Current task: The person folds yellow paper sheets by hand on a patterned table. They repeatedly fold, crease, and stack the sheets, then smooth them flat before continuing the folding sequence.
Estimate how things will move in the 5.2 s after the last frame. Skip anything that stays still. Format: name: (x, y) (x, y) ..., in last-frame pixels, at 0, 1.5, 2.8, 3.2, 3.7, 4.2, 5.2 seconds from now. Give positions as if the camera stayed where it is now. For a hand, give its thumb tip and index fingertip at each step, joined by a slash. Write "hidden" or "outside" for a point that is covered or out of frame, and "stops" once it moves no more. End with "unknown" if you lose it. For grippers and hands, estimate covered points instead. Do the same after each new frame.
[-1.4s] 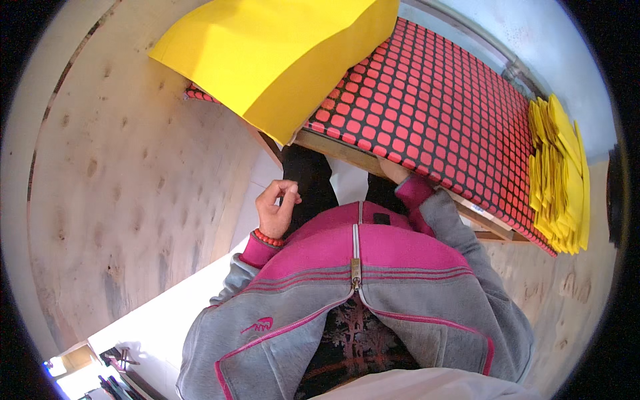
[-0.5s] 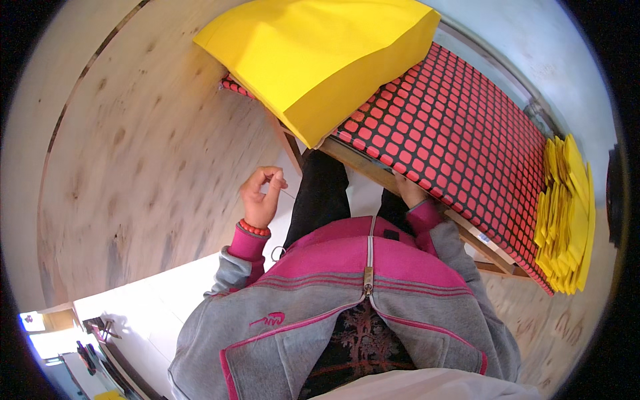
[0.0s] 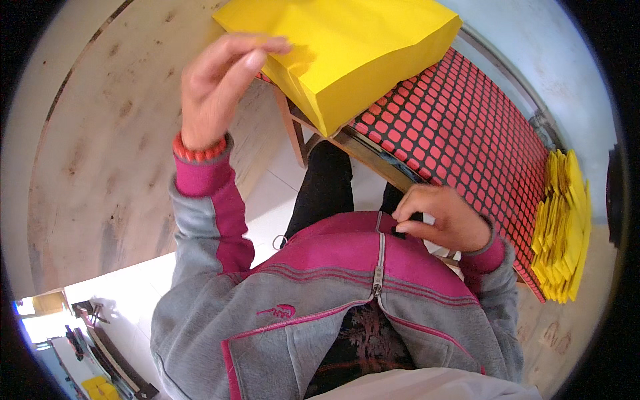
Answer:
stack of yellow paper sheets: (335, 42) (317, 68) (317, 54) stops
left hand: (256, 57)/(273, 50) (280, 47)/(300, 43) (290, 47)/(295, 43) (292, 45)/(292, 43) (285, 39)/(288, 35) (284, 39)/(284, 35) (284, 37)/(282, 33)
right hand: (402, 232)/(407, 224) (343, 62)/(335, 48) (339, 49)/(342, 39) (342, 48)/(352, 37) (344, 50)/(347, 40) (339, 47)/(349, 34) (339, 48)/(345, 38)

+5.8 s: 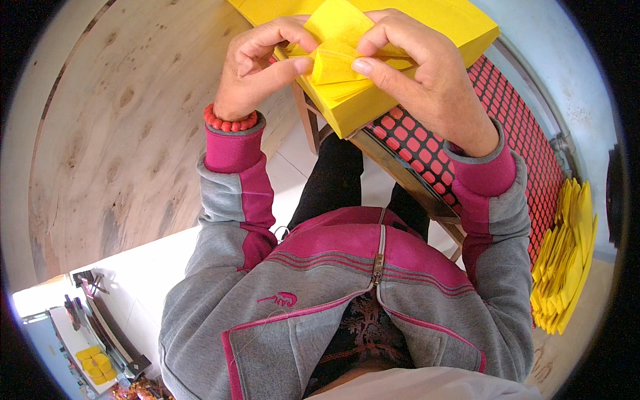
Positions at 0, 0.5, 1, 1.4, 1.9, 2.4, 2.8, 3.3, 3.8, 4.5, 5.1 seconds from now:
stack of yellow paper sheets: (338, 48) (337, 49) (340, 48) (342, 49) (339, 48) (342, 47) (343, 45) (349, 47) (340, 47) (343, 103) (365, 105)
left hand: (305, 60)/(312, 53) (295, 37)/(290, 30) (301, 60)/(312, 51) (294, 42)/(299, 39) (288, 40)/(298, 37) (303, 67)/(317, 59) (302, 66)/(316, 58) (306, 65)/(321, 58) (315, 74)/(315, 62) (293, 43)/(290, 35) (305, 67)/(315, 58)

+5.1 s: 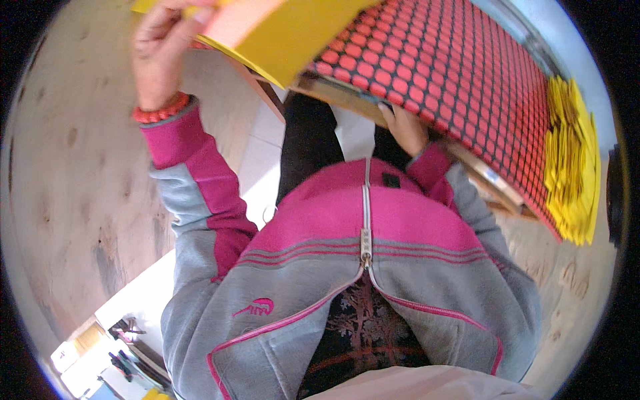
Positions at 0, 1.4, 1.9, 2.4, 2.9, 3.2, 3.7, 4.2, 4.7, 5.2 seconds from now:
stack of yellow paper sheets: (275, 30) outside outside outside outside outside outside outside outside outside
left hand: (187, 22)/(194, 8) outside (153, 13)/outside (161, 11)/outside (168, 4)/(171, 2) outside outside outside (154, 8)/outside outside
right hand: (380, 102)/(386, 86) (322, 50)/(298, 8) outside outside outside outside outside outside outside outside

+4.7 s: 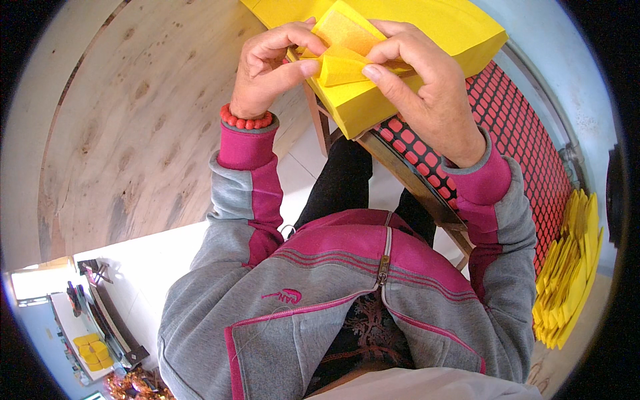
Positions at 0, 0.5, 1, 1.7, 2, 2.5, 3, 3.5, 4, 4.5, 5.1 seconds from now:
stack of yellow paper sheets: (348, 45) (345, 43) (348, 45) (363, 100) (363, 99) (380, 67) (366, 54) (342, 46) (350, 51) stops
left hand: (311, 62)/(317, 56) (307, 37)/(302, 31) (307, 67)/(322, 58) (303, 55)/(314, 46) (301, 52)/(312, 45) (321, 59)/(337, 59) (310, 63)/(327, 62) (302, 58)/(323, 58) (308, 65)/(328, 59) (312, 50)/(310, 47) (310, 71)/(320, 63)
right hand: (372, 71)/(377, 60) (370, 68)/(377, 56) (373, 74)/(378, 62) (391, 209)/(391, 200) (419, 176)/(424, 169) (421, 172)/(433, 165) (390, 218)/(392, 212) (362, 89)/(356, 72) (371, 83)/(377, 72) (374, 82)/(381, 65) (371, 82)/(380, 71)

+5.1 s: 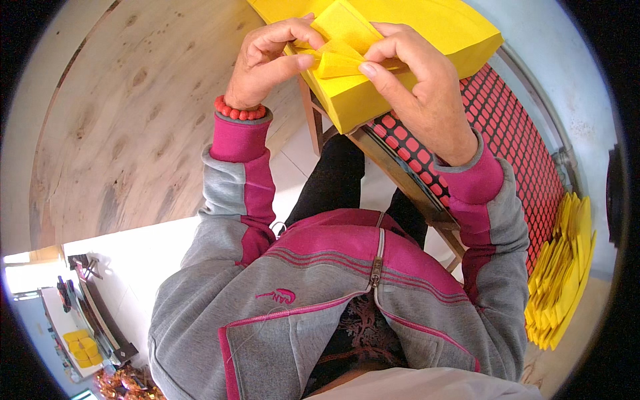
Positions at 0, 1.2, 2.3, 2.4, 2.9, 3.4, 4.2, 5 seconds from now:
stack of yellow paper sheets: (346, 42) (345, 43) (346, 43) (345, 41) (345, 42) (354, 93) (360, 88) (337, 39)
left hand: (306, 58)/(316, 51) (314, 49)/(315, 44) (311, 44)/(311, 35) (306, 37)/(302, 29) (300, 55)/(319, 46) (295, 43)/(307, 37) (304, 49)/(313, 47) (297, 45)/(316, 48)
right hand: (367, 70)/(377, 59) (367, 62)/(373, 51) (371, 58)/(377, 49) (371, 63)/(381, 51) (368, 63)/(374, 57) (402, 118)/(411, 102) (414, 166)/(423, 159) (361, 83)/(360, 60)

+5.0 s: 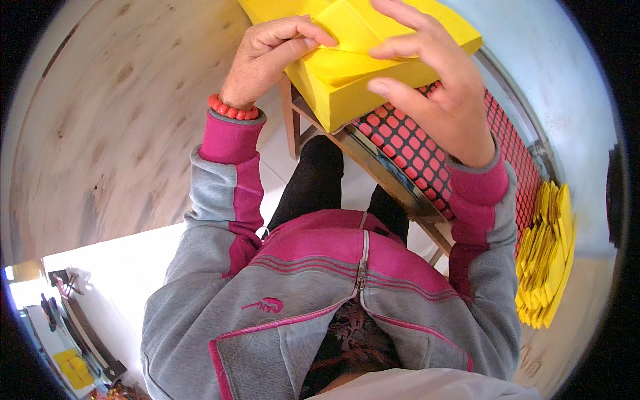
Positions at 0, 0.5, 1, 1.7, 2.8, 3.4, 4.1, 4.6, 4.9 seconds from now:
left hand: (311, 41)/(330, 45) (315, 37)/(333, 42) (313, 47)/(331, 45) (307, 34)/(308, 27) (300, 45)/(307, 37) (306, 32)/(298, 28) (308, 36)/(306, 30) (303, 47)/(311, 39) (303, 44)/(306, 37)
right hand: (387, 82)/(391, 61) (369, 75)/(369, 60) (368, 71)/(371, 62) (370, 63)/(375, 54) (373, 63)/(377, 55) (368, 64)/(378, 55) (373, 65)/(387, 54) (370, 65)/(377, 57) (372, 64)/(382, 54)

